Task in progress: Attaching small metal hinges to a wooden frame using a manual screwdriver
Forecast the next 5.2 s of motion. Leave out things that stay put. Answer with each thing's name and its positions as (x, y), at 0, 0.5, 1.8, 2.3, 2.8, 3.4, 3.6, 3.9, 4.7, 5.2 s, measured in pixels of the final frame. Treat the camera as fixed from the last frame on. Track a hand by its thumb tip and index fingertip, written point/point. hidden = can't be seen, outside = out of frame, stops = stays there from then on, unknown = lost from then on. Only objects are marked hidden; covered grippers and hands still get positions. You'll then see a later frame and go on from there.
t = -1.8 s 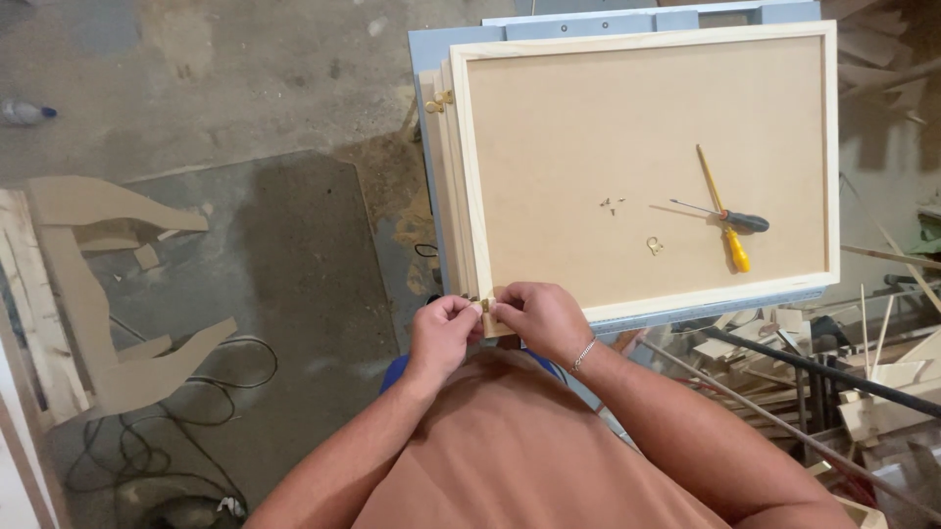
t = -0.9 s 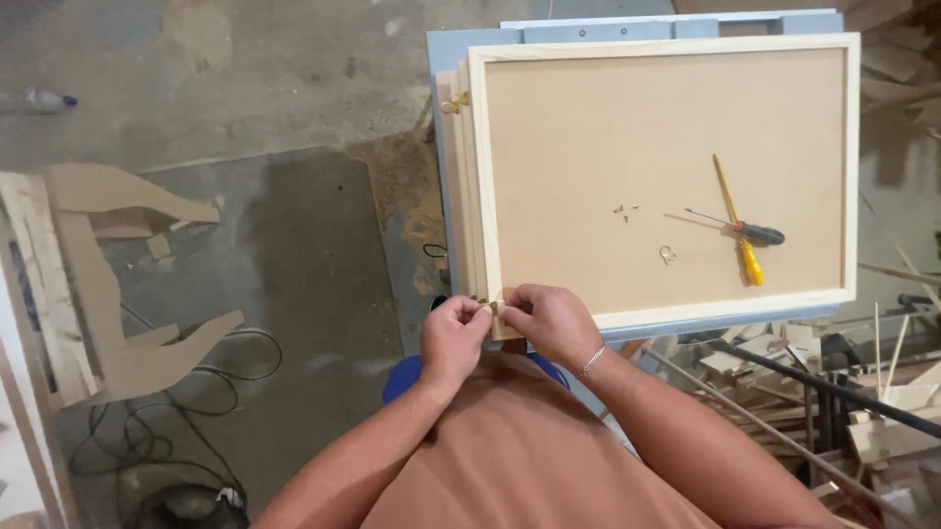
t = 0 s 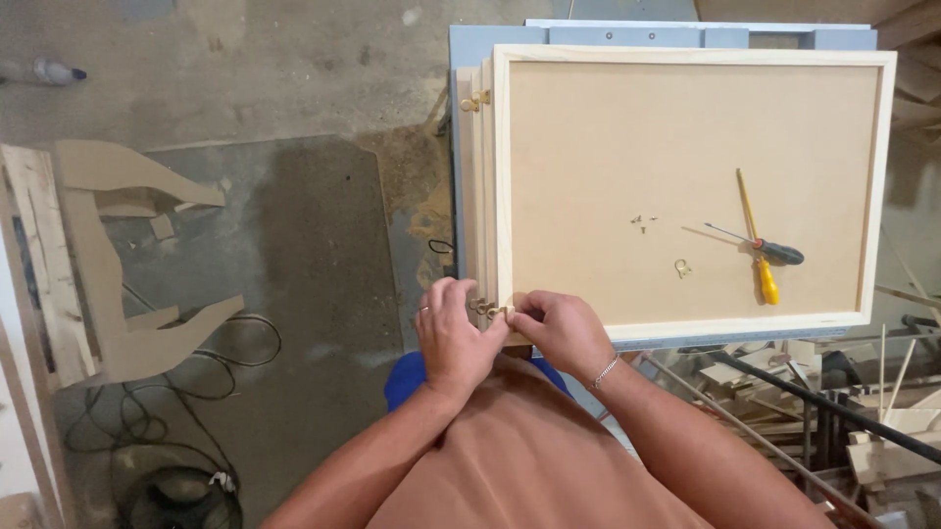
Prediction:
yellow screwdriver: (756, 238) (756, 238) (756, 238) (756, 238) (756, 238) (755, 243) (756, 248) (767, 270) (577, 351) (567, 350)
black and red screwdriver: (756, 242) (756, 242) (756, 242) (756, 242) (761, 246) (758, 229) (755, 235) (735, 231) stops
small wooden block: (518, 335) (514, 333) (512, 334) (509, 337) (543, 298) stops
left hand: (499, 322)/(476, 291) (503, 319)/(494, 322) (500, 320)/(495, 324) (499, 324)/(496, 329) stops
right hand: (510, 321)/(517, 323) (512, 318)/(517, 321) (511, 318)/(514, 321) (508, 322)/(518, 322) (752, 255)/(772, 259) (761, 287)/(801, 267) (762, 294)/(792, 262) (805, 307)/(790, 290) (606, 371)/(600, 359) (593, 370)/(589, 361)

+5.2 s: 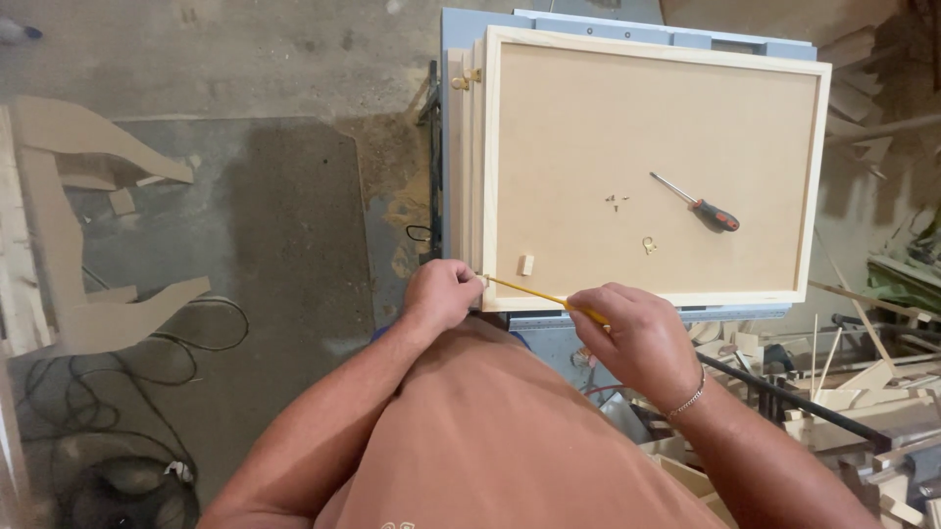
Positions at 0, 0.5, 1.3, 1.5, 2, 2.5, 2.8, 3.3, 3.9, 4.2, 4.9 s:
yellow screwdriver: (551, 298) (512, 288) (520, 284) (562, 287) (551, 315) (552, 313) (548, 314) (521, 309) (545, 296) (558, 290) (585, 225)
right hand: (575, 314)/(572, 306) (535, 296)/(543, 302) (541, 285)/(547, 288) (578, 303)/(584, 298) (566, 330)/(559, 315) (565, 327)/(562, 315) (560, 327)/(556, 315) (529, 327)/(544, 330) (496, 302)/(516, 306) (572, 300)/(580, 300) (622, 215)/(626, 208)

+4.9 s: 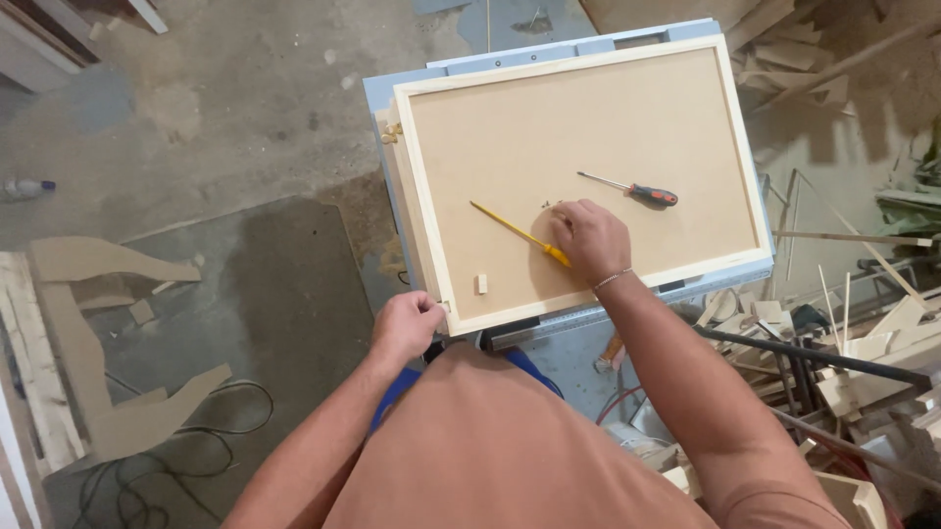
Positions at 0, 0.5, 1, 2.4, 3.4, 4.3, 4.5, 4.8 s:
black and red screwdriver: (629, 188) (629, 188) (629, 188) (629, 188) (629, 188) (547, 249) (492, 307) (463, 318)
right hand: (556, 220)/(558, 213) (565, 210)/(568, 209) (465, 300)/(463, 301) (450, 306)/(450, 304) (459, 302)/(455, 304) (563, 257)/(571, 231) (509, 310)/(508, 285) (473, 323)/(472, 310)

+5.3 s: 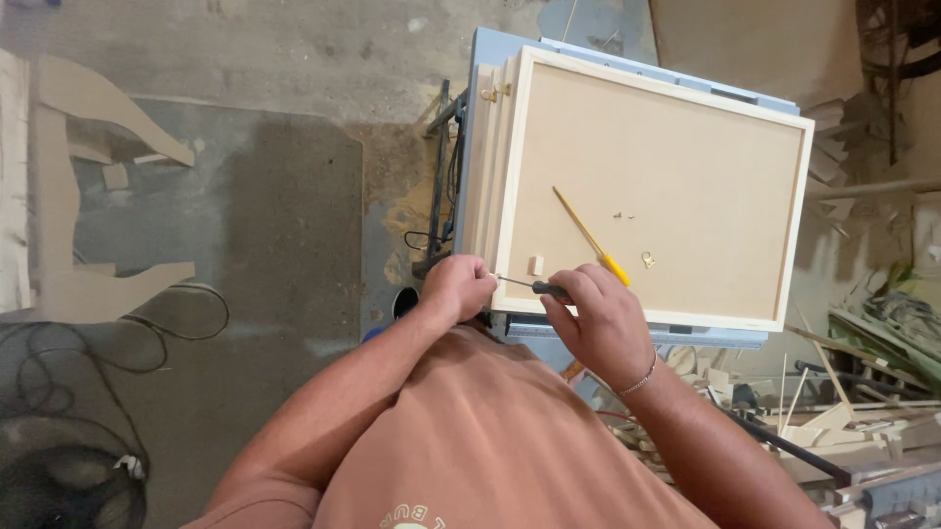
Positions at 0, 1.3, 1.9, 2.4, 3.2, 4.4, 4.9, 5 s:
black and red screwdriver: (540, 287) (527, 282) (529, 280) (528, 278) (529, 272) (532, 275) (527, 276) (519, 276)
right hand: (547, 294)/(553, 286) (527, 294)/(544, 288) (530, 294)/(546, 283) (529, 293)/(546, 283) (528, 283)/(548, 273) (532, 286)/(555, 274) (547, 289)/(555, 278) (540, 289)/(546, 277)

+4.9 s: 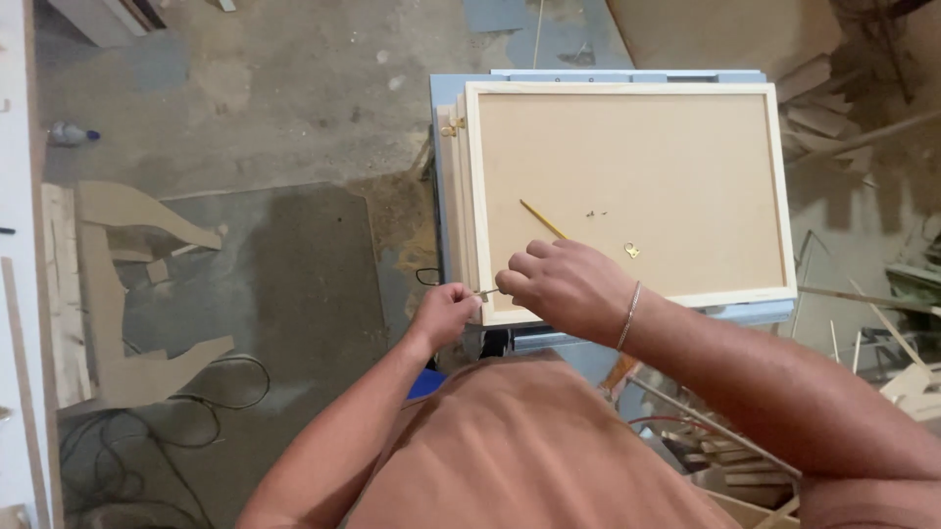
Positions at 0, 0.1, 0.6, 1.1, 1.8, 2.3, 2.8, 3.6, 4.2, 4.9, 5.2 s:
right hand: (516, 298)/(521, 286) (510, 299)/(512, 287) (495, 300)/(511, 279) (492, 299)/(499, 282) (493, 295)/(509, 278) (491, 295)/(506, 271) (497, 291)/(514, 275) (499, 294)/(509, 277) (501, 292)/(505, 284) stops

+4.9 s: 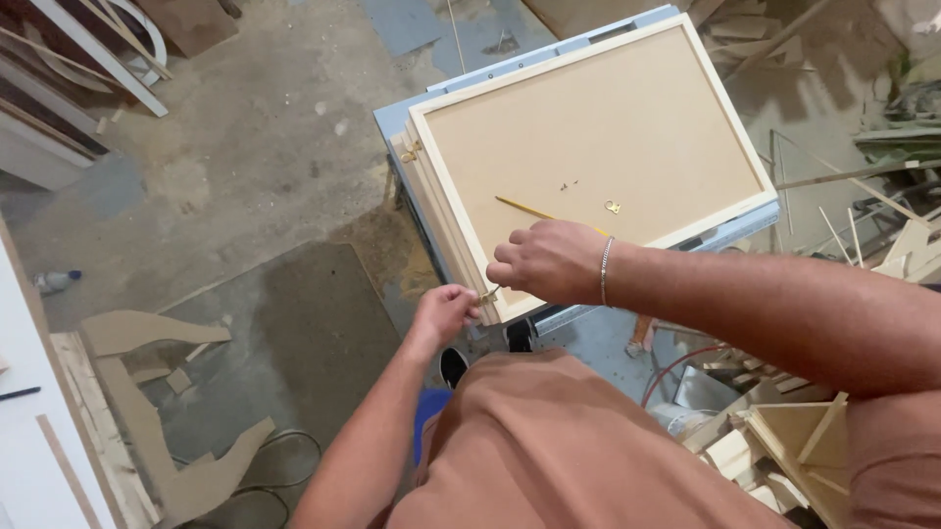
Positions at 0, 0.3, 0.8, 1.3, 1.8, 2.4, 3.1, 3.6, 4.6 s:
black and red screwdriver: (498, 287) (499, 286) (566, 282) (622, 279) (662, 253) (659, 239) (607, 248) (578, 257) (553, 284)
tiny metal screw: (576, 182) (576, 182) (576, 182) (576, 182) hidden hidden (525, 230) (504, 245) (498, 294)
left hand: (476, 296)/(480, 302) (491, 298)/(492, 310) (494, 294)/(493, 309) (552, 220)/(549, 211) (589, 173)/(588, 173) (590, 172)/(587, 175) (527, 227)/(528, 226) (503, 243)/(504, 242) (490, 291)/(487, 281)
right hand: (514, 283)/(510, 273) (513, 288)/(514, 276) (506, 280)/(516, 271) (650, 283)/(645, 275) (685, 264)/(683, 258) (680, 256)/(680, 247) (644, 263)/(641, 247) (603, 274)/(603, 255) (573, 287)/(568, 273)

